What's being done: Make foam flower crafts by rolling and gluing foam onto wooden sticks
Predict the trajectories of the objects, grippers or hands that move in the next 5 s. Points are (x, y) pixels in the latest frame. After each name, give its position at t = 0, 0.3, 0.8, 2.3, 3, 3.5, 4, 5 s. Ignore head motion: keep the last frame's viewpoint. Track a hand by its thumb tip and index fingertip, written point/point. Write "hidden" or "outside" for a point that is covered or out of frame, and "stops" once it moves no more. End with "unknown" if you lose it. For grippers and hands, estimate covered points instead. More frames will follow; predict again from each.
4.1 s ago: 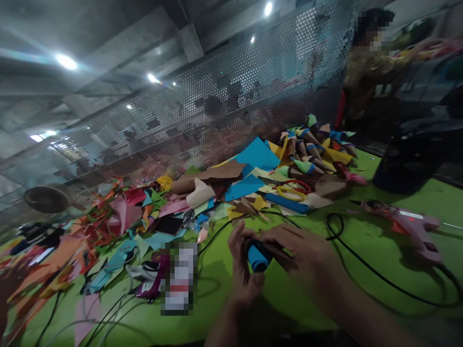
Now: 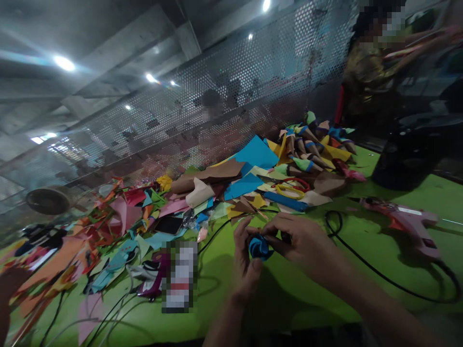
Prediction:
blue rolled foam flower: (258, 248) (261, 249) (259, 248) (262, 249) (260, 245) (243, 234) (235, 224) (243, 216)
left hand: (257, 256)/(248, 219) (261, 260)/(251, 222) (258, 260)/(250, 221) (265, 260)/(252, 222) (261, 254)/(250, 219) (238, 241)/(238, 219) (234, 229)/(240, 213) (243, 220)/(244, 206)
right hand: (267, 235)/(264, 239) (270, 237)/(268, 241) (264, 235)/(261, 240) (262, 235)/(259, 240) (258, 232)/(254, 234) (267, 216)/(266, 223) (255, 226)/(246, 220) (259, 218)/(253, 220)

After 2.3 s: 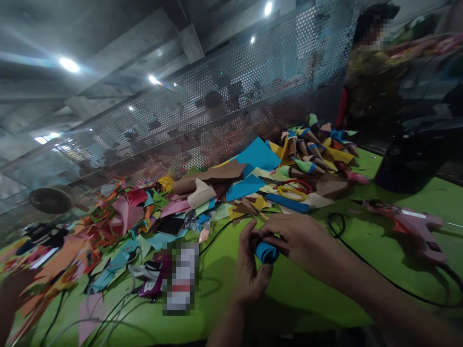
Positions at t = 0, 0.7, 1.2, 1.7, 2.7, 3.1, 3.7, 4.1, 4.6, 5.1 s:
blue rolled foam flower: (265, 251) (263, 246) (246, 235) (238, 225) (245, 217) (247, 218) stops
left hand: (268, 262)/(255, 223) (265, 256)/(253, 220) (241, 242)/(240, 220) (237, 230)/(242, 214) (246, 221)/(246, 208) (248, 223)/(248, 210) (250, 224)/(249, 211) (252, 225)/(252, 212) stops
right hand: (264, 237)/(262, 241) (261, 233)/(257, 235) (271, 217)/(270, 224) (258, 227)/(249, 221) (262, 219)/(255, 221) (265, 220)/(259, 224) stops

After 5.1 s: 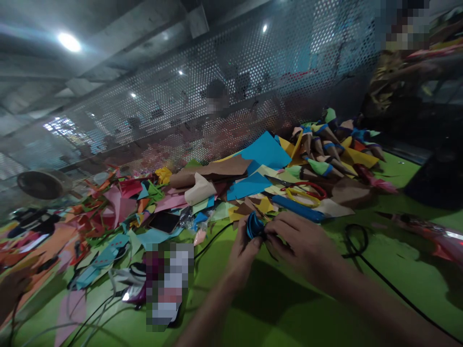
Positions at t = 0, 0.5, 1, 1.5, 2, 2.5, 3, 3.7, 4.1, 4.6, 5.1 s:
blue rolled foam flower: (255, 227) (245, 224) (247, 226) (246, 226) (246, 225) (241, 223) (241, 222) (243, 224) (244, 227) (241, 222) (241, 224)
pink hot glue gun: (443, 241) (443, 241) (443, 241) (443, 241) (443, 241) (443, 241) (443, 241) (443, 241) (462, 252) (462, 242) (393, 233)
left hand: (259, 235)/(258, 217) (248, 229)/(249, 213) (252, 233)/(249, 215) (251, 231)/(249, 213) (253, 230)/(248, 212) (248, 228)/(244, 208) (247, 229)/(244, 211) (246, 229)/(244, 212) (247, 233)/(246, 215) (242, 230)/(242, 210) (243, 233)/(241, 208)
right hand: (270, 233)/(267, 237) (269, 234)/(261, 234) (271, 234)/(261, 231) (271, 232)/(259, 224) (271, 236)/(253, 226) (270, 237)/(249, 221) (268, 239)/(248, 223) (340, 241)/(328, 222) outside outside (376, 265)/(379, 262)

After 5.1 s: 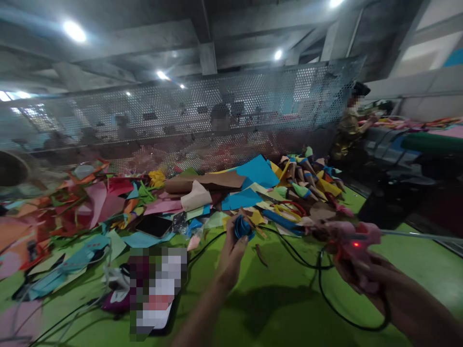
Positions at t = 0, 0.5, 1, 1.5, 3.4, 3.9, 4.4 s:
pink hot glue gun: (352, 239) (304, 234) (298, 233) (297, 232) hidden (296, 233) (291, 233)
right hand: (343, 258)/(344, 260) (300, 250)/(296, 250) (293, 247)/(287, 243) (293, 246)/(291, 250) unknown

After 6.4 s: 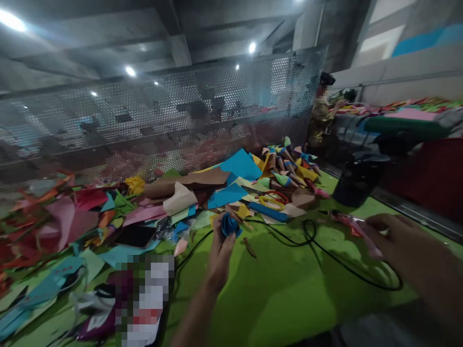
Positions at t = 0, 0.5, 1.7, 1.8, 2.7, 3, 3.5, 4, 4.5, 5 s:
blue rolled foam flower: (231, 226) (231, 228) (236, 233) (235, 233) (236, 236) (238, 237) (239, 239) (239, 239) (237, 236) (236, 236)
left hand: (232, 231)/(229, 214) (235, 232)/(229, 215) (243, 236)/(234, 217) (242, 236)/(234, 217) (243, 242)/(233, 220) (243, 242)/(234, 222) (244, 245)/(234, 223) (244, 246)/(234, 223) (243, 243)/(233, 221) (241, 243)/(232, 221)
right hand: (345, 221)/(343, 229) (250, 240)/(241, 239) (248, 235)/(244, 234) (249, 235)/(245, 233) (254, 237)/(248, 235) (254, 235)/(249, 235) (254, 236)/(251, 236) (254, 233)/(254, 235) (253, 233)/(251, 233) (250, 232)/(249, 233)

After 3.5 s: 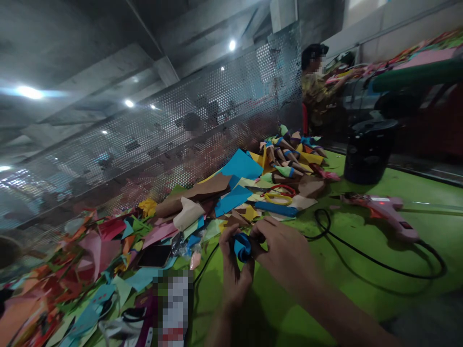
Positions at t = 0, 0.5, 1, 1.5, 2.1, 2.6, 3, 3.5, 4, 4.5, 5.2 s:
left hand: (248, 252)/(236, 230) (249, 253)/(236, 230) (246, 251)/(235, 228) (245, 251)/(235, 229) (248, 252)/(238, 229) (243, 246)/(235, 226) (244, 245)/(237, 226) (246, 245)/(242, 227) (246, 247)/(243, 226) (244, 243)/(243, 226) (246, 243)/(243, 226)

